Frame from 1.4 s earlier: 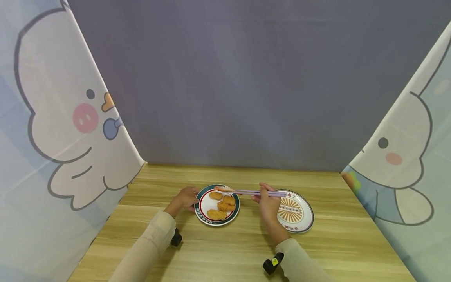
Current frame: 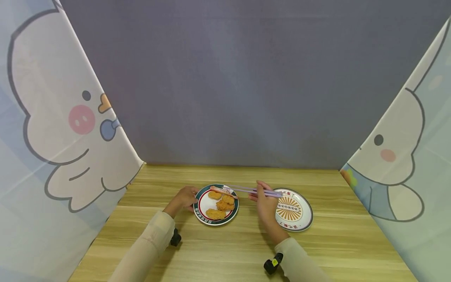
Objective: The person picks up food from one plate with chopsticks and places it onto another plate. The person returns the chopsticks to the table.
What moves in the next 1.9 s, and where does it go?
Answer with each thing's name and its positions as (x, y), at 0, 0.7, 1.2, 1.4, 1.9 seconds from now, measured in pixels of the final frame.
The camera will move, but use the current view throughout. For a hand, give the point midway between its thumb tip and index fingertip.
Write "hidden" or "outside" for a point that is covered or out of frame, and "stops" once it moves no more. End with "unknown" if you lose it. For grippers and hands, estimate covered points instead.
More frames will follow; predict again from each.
pair of purple chopsticks: (254, 191) (261, 193) (262, 205) (262, 210) (260, 221)
right hand: (258, 185) (259, 191) (256, 205) (256, 212) (255, 227)

